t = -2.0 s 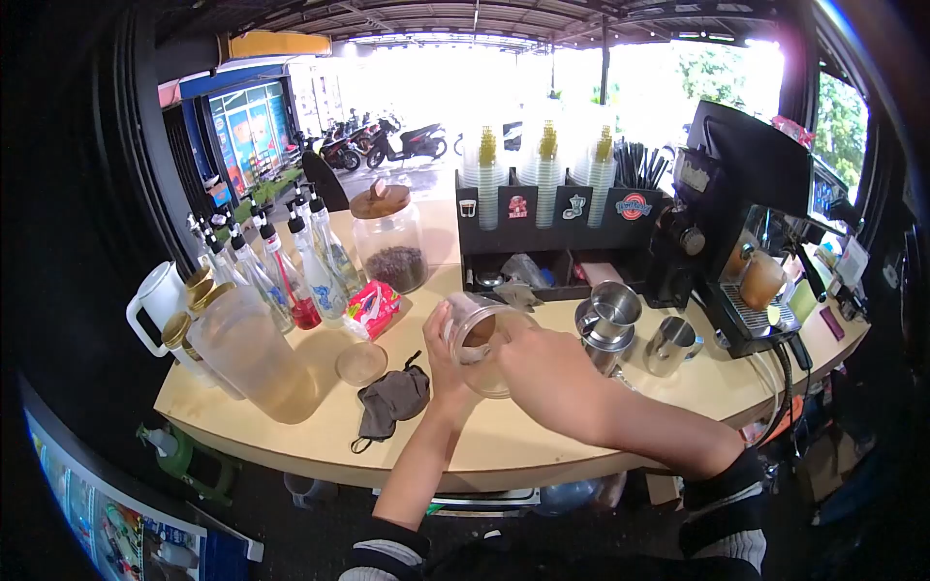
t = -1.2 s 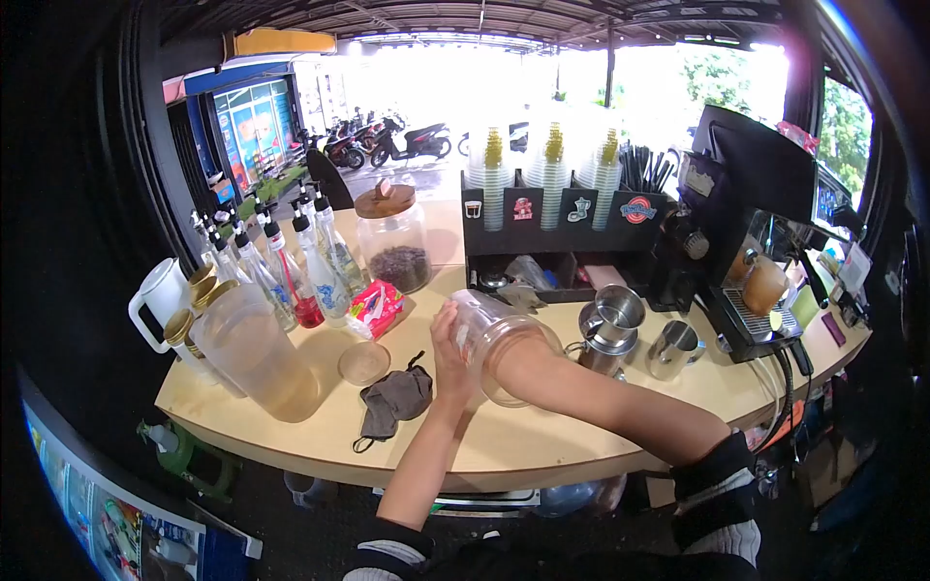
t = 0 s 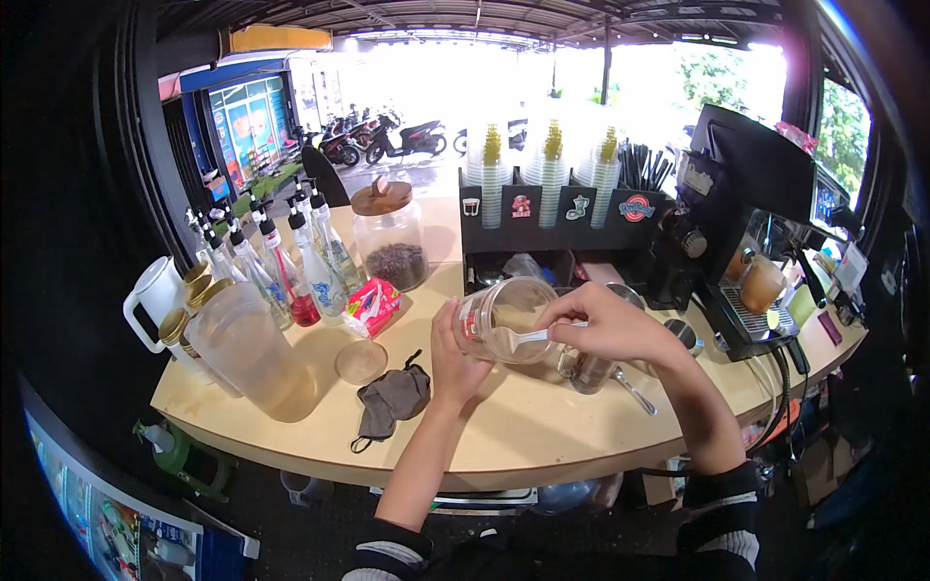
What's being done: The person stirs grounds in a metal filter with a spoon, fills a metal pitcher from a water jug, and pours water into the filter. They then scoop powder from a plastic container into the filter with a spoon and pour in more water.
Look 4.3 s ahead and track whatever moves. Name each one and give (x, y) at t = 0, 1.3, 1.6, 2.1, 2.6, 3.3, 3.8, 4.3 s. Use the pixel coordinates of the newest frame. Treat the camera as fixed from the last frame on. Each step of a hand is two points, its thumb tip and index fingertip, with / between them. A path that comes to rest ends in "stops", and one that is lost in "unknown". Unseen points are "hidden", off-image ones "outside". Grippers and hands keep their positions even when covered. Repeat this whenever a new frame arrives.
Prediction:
clear plastic powder container: (503, 322) (516, 316) (515, 318) (513, 314) (511, 303) stops
white plastic spoon: (526, 337) (540, 329) (545, 327) (580, 286) (658, 296) (653, 290) stops
left hand: (497, 345)/(455, 299) (514, 358)/(469, 303) (513, 362)/(474, 308) (528, 352)/(484, 303) (532, 360)/(491, 316) (528, 361)/(485, 320) stops
right hand: (557, 335)/(542, 333) (575, 325)/(559, 323) (578, 325)/(560, 322) (619, 284)/(604, 288) (689, 306)/(677, 303) (682, 301)/(671, 296) stops

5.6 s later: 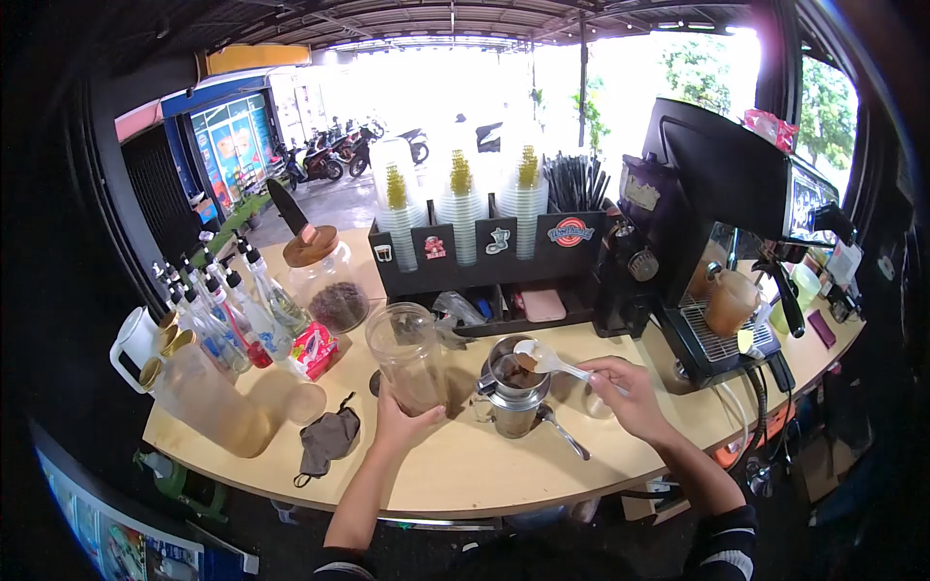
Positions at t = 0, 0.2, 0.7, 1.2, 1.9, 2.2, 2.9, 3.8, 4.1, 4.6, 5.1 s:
white plastic spoon: (555, 365) (540, 359) (406, 326) hidden hidden hidden hidden hidden hidden hidden hidden
small metal pitcher: (596, 401) (596, 401) (596, 401) (596, 401) (596, 401) (618, 389) (611, 382) (562, 333) stops
left hand: (445, 409)/(403, 365) (443, 409)/(394, 367) (429, 410)/(383, 365) (403, 393)/(356, 359) (530, 398)/(471, 328) (529, 407)/(475, 336) (517, 410)/(505, 361) (512, 410)/(493, 364) stops
right hand: (591, 380)/(579, 369) (577, 368)/(564, 362) (431, 316)/(427, 314) (608, 317)/(600, 313) (642, 377)/(636, 377) (639, 379)/(639, 385) (640, 358)/(647, 364) (592, 307)/(614, 307) (586, 305)/(609, 302) stops

